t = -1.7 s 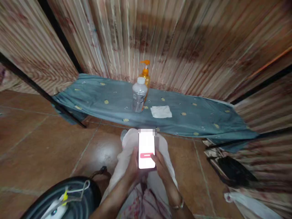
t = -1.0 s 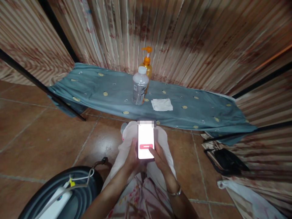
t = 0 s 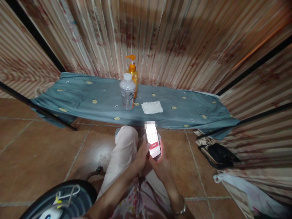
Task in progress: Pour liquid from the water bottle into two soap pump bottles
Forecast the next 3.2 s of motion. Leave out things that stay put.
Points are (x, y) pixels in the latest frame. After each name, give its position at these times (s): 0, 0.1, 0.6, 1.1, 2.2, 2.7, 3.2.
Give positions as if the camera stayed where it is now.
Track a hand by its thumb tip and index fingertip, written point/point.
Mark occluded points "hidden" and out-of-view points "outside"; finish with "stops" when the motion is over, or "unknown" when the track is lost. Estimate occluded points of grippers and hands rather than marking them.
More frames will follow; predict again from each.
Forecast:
smartphone: (153, 140) (156, 139) (188, 120) (202, 110) hidden (205, 106) (205, 106)
left hand: (150, 142)/(154, 138) (155, 142)/(157, 137) (152, 136)/(152, 133) (149, 134)/(149, 132) (147, 130)/(149, 130) (151, 133)/(154, 132) (152, 133)/(154, 132)
right hand: (148, 155)/(160, 139) (151, 153)/(162, 139) (185, 127)/(194, 126) (199, 116)/(212, 114) unknown

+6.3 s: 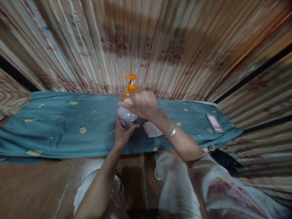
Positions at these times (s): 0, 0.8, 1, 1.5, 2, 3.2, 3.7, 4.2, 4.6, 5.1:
white bottle cap: (128, 102) (128, 102) (128, 102) (128, 102) (127, 101) (134, 93) (141, 132) (140, 135) stops
right hand: (117, 101)/(130, 101) (123, 105)/(130, 103) (124, 106)/(131, 102) (125, 107)/(131, 103) (123, 107)/(127, 100) (133, 101)/(131, 94) (138, 135)/(139, 129) (137, 138)/(137, 130) (137, 138)/(136, 130) (141, 130)/(141, 124)

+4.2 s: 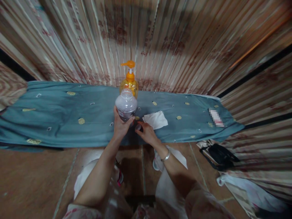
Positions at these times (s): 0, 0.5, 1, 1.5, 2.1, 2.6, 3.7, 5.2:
orange soap bottle: (129, 87) (129, 87) (129, 87) (129, 87) (130, 87) (158, 93) (153, 135) (148, 137)
orange pump head with tube: (130, 74) (130, 74) (130, 74) (130, 74) (134, 72) (176, 65) (166, 119) (158, 117)
left hand: (134, 117)/(119, 104) (134, 120)/(117, 107) (135, 118)/(118, 104) (134, 118)/(116, 104) (133, 118)/(114, 105) (127, 127)/(108, 110) (160, 144)/(145, 115) (156, 145)/(142, 117)
right hand: (136, 130)/(135, 123) (135, 130)/(134, 122) (139, 123)/(140, 117) (133, 82)/(137, 71) (129, 77)/(133, 76) (165, 69)/(171, 71) (158, 123)/(165, 109) (152, 122)/(162, 106)

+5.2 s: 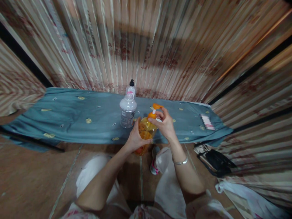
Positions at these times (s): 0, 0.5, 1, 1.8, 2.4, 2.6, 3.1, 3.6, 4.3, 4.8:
orange soap bottle: (145, 133) (144, 133) (145, 132) (148, 131) (147, 131) (147, 131) (146, 133) (147, 136) (148, 138) (145, 138)
orange pump head with tube: (153, 114) (152, 114) (153, 113) (200, 83) (201, 86) (208, 85) (163, 94) (142, 105) (140, 109) (143, 105)
left hand: (152, 140)/(141, 117) (152, 139)/(140, 117) (153, 138)/(141, 116) (152, 141)/(142, 117) (152, 141)/(141, 117) (152, 140)/(141, 117) (150, 142)/(139, 120) (149, 147)/(141, 124) (151, 149)/(142, 125) (149, 147)/(138, 124)
right hand: (148, 118)/(156, 108) (149, 117)/(157, 106) (147, 117)/(156, 105) (195, 88)/(204, 79) (194, 92)/(199, 85) (203, 89)/(209, 83) (160, 96)/(160, 90) (143, 105)/(142, 105) (142, 107)/(138, 105) (141, 118)/(141, 108)

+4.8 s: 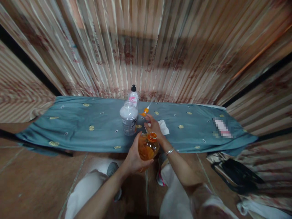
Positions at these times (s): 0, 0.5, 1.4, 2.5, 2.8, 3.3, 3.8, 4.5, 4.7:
clear plastic water bottle: (129, 118) (129, 116) (129, 113) (178, 111) (185, 111) (185, 115) (185, 118) stops
orange soap bottle: (148, 148) (122, 142) (129, 139) (136, 118) (149, 117) (155, 116) stops
left hand: (153, 159)/(141, 132) (129, 145)/(112, 127) (134, 142)/(120, 124) (145, 124)/(125, 106) (157, 123)/(139, 107) (161, 123)/(148, 108) unknown

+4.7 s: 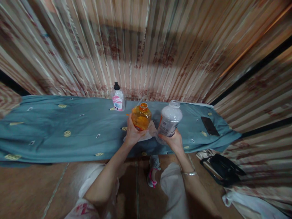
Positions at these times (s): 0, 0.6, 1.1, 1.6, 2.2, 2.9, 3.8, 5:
clear plastic water bottle: (170, 120) (167, 122) (169, 123) (177, 124) (179, 124) (184, 125) (186, 124) (188, 124)
orange soap bottle: (141, 117) (143, 119) (145, 119) (150, 120) (150, 119) (151, 120) stops
left hand: (148, 130)/(132, 112) (148, 130)/(136, 113) (148, 130)/(136, 113) (150, 130)/(140, 113) (149, 130)/(140, 112) (149, 130)/(142, 113) stops
right hand: (160, 134)/(167, 128) (164, 139)/(171, 128) (168, 139)/(175, 126) (177, 140)/(184, 127) (181, 139)/(187, 127) (186, 139)/(193, 126) (190, 139)/(196, 122) (194, 140)/(198, 121)

